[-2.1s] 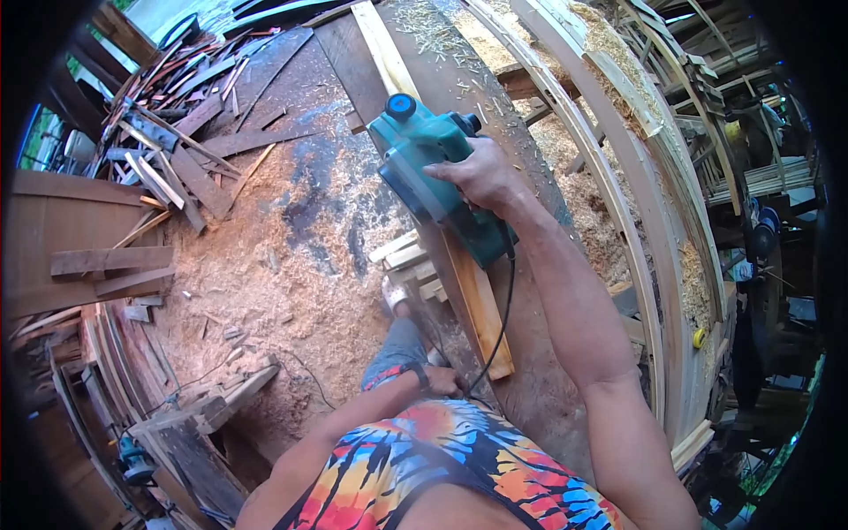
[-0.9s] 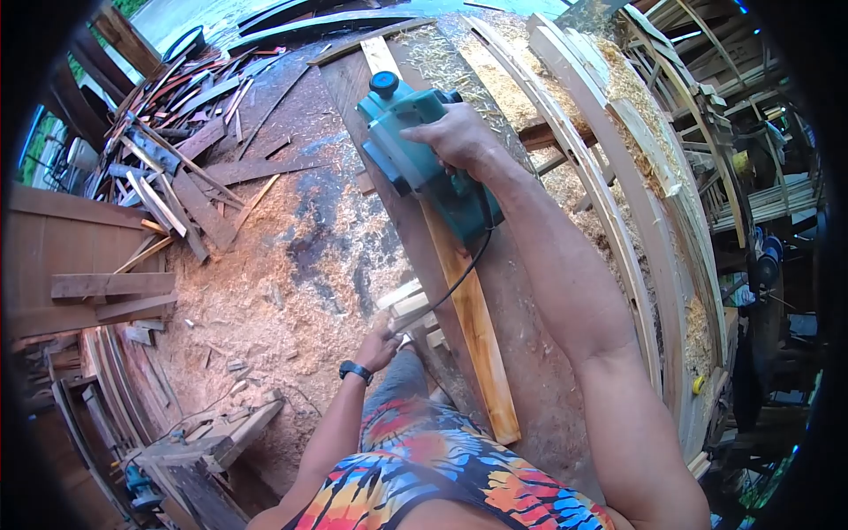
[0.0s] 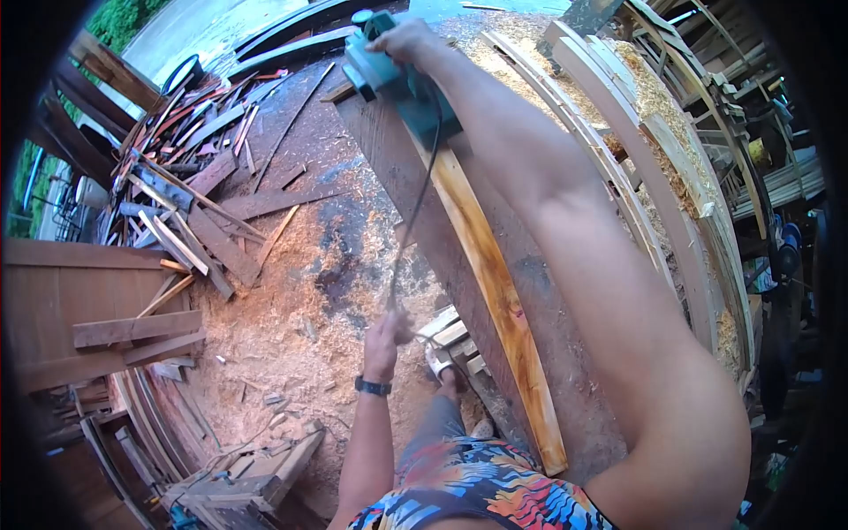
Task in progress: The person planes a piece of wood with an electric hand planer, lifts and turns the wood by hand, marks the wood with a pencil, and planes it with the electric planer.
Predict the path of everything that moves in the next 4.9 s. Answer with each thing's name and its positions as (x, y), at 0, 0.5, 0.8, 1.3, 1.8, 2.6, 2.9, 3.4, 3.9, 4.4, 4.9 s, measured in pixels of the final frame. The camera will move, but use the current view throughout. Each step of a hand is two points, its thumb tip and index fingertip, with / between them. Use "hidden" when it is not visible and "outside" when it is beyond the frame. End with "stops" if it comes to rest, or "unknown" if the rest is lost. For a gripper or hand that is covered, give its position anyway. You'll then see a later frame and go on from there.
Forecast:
teal electric hand planer: (395, 79) (540, 336) (612, 419) (623, 428) (623, 439) stops
left hand: (394, 313)/(407, 316) (433, 427)/(425, 426) (476, 448)/(470, 437) (566, 418)/(554, 391) (610, 474)/(607, 451) (536, 507)/(542, 487) (505, 521)/(513, 501) outside/(462, 515) outside/(421, 527) outside/(415, 518) (472, 520)/(489, 486)
right hand: (365, 50)/(383, 53) (564, 393)/(574, 358) (621, 461)/(631, 438) (618, 472)/(640, 447) (587, 525)/(609, 522) (356, 511)/(335, 499) (338, 511)/(327, 502) outside outside outside unknown

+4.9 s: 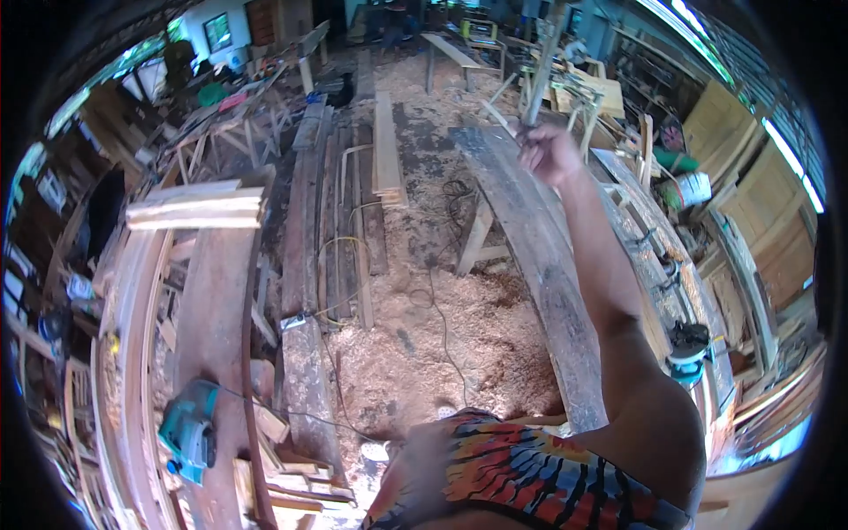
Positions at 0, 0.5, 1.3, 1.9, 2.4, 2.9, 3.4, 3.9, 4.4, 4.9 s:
left hand: (319, 453)/(305, 458) outside outside outside outside outside (237, 490)/(255, 519) (238, 488)/(251, 519) (233, 481)/(250, 513) (235, 522)/outside
right hand: (527, 136)/(512, 129) (464, 275)/(463, 280) (334, 198)/(335, 196) (150, 424)/(149, 414) (153, 424)/(159, 416) (161, 438)/(167, 431) (179, 447)/(173, 435) stops

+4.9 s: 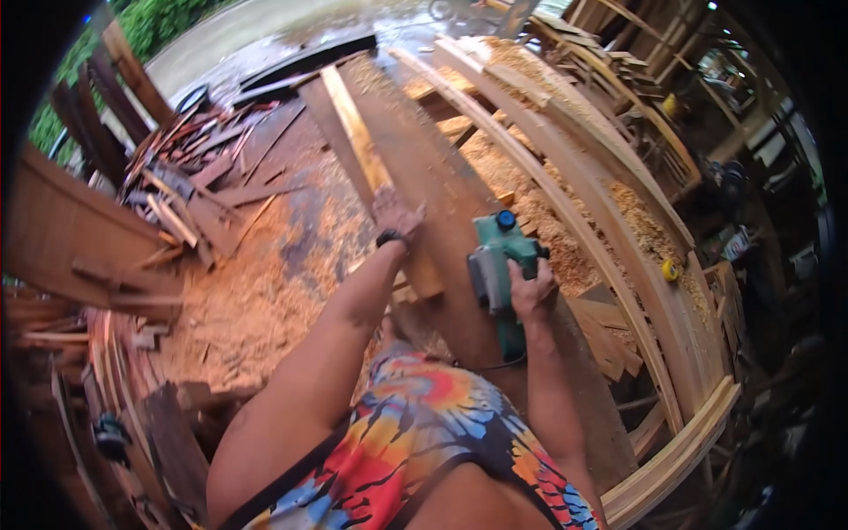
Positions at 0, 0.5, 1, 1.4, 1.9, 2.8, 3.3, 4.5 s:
long pale wooden board: (376, 172) (375, 183) (360, 182) (360, 147) (360, 92) (359, 85) (361, 117) (338, 96)
left hand: (422, 205)/(386, 186) (432, 277)/(398, 245) (393, 292)/(364, 264) (354, 184)/(374, 178) (380, 114)/(383, 102) (367, 108)/(364, 80) (356, 133)/(380, 132) (318, 118)/(344, 99)

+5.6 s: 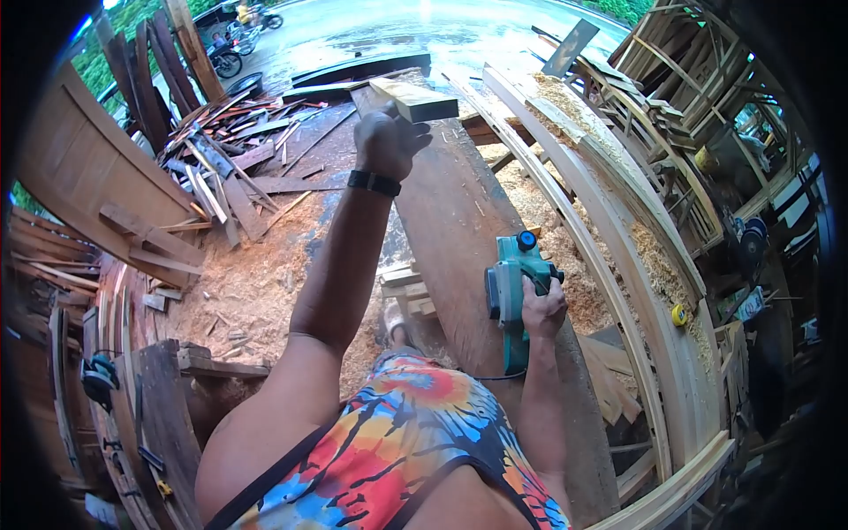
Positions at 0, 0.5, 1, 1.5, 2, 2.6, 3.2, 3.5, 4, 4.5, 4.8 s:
teal electric hand planer: (519, 291) (519, 291) (519, 291) (519, 291) (519, 291) (519, 291) (519, 291) (519, 291) (517, 294) (490, 312) (468, 317)
long pale wooden board: (413, 98) (411, 94) (403, 95) (397, 97) (395, 97) (413, 206) stops
dark pencil: hidden hidden hidden hidden hidden hidden (545, 296) (538, 322) (412, 332) (348, 353) (334, 369)
left hand: (388, 108)/(410, 103) (386, 99)/(406, 102) (378, 111)/(402, 100) (373, 118)/(397, 101) (371, 116)/(396, 104) (438, 253)/(413, 242) (449, 286)/(441, 257) (459, 341)/(472, 304) (416, 305)/(415, 310) (352, 360)/(349, 369) (340, 375)/(340, 385)
right hand: (528, 277)/(541, 280) (528, 278)/(540, 281) (527, 277)/(541, 281) (528, 277)/(541, 280) (528, 278)/(540, 279) (527, 276)/(533, 292) (533, 278)/(543, 287) (520, 288)/(532, 282) (534, 285)/(545, 287) (529, 292)/(506, 312) (497, 315)/(482, 338)

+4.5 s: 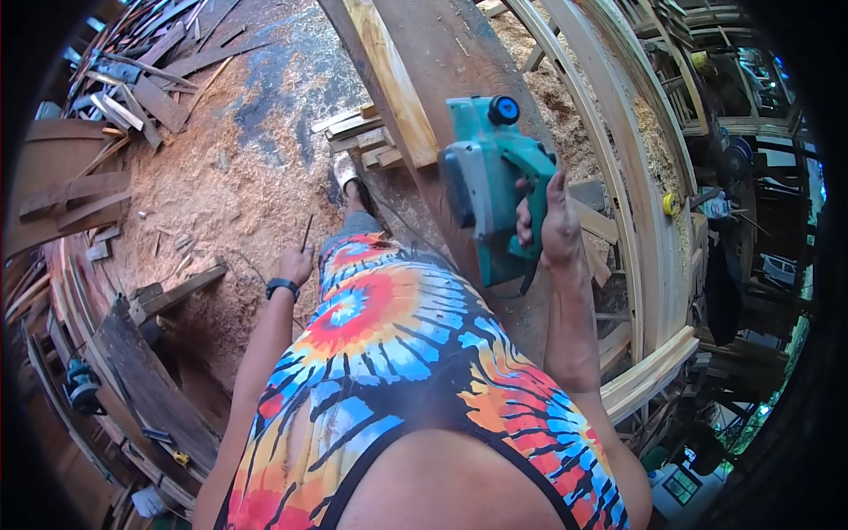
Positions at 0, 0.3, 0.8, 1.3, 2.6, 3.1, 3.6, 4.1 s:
teal electric hand planer: (496, 185) (467, 190) (457, 165) (429, 109) (532, 263) stops
long pale wooden board: (384, 64) (384, 64) (384, 64) (384, 64) outside outside outside outside
dark pencil: (306, 235) (293, 256) (293, 218) (284, 214) outside hidden hidden hidden
left hand: (312, 243)/(310, 253) (301, 262)/(304, 272) (300, 224)/(305, 234) (295, 220)/(297, 235) (446, 19)/outside unknown
right hand: (560, 172)/(518, 187) (519, 199)/(487, 219) (502, 177)/(473, 200) (462, 90)/(446, 129) (569, 265)/(542, 267) stops

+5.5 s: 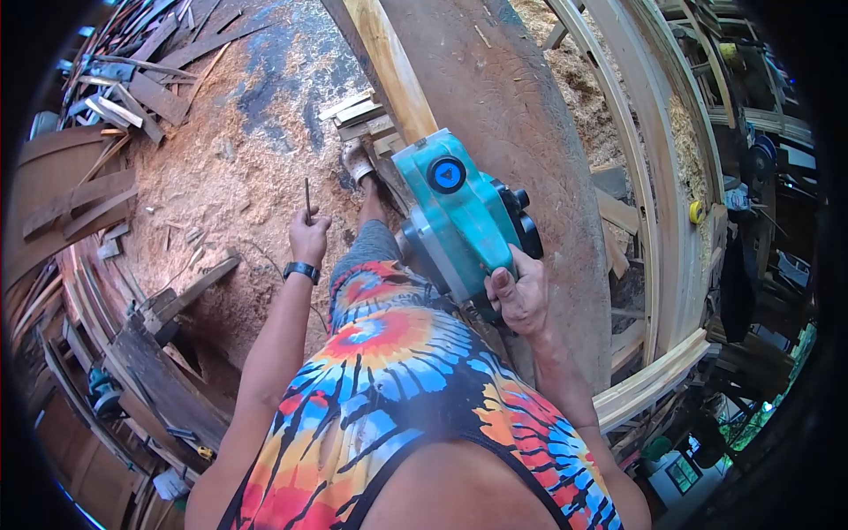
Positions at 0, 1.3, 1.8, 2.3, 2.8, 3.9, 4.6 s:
teal electric hand planer: (464, 223) (403, 71) (374, 6) outside (486, 91) (563, 251) (563, 251)
dark pencil: (307, 203) (293, 178) (285, 160) (278, 130) hidden hidden hidden
left hand: (327, 218)/(317, 208) (308, 188)/(302, 188) (299, 169)/(295, 172) (291, 135)/(296, 140) (412, 150)/(403, 155) unknown
right hand: (499, 273)/(493, 275) (419, 85)/(445, 118) outside/(410, 32) outside (539, 53)/(512, 90) (582, 253)/(575, 257) (587, 255)/(576, 254)

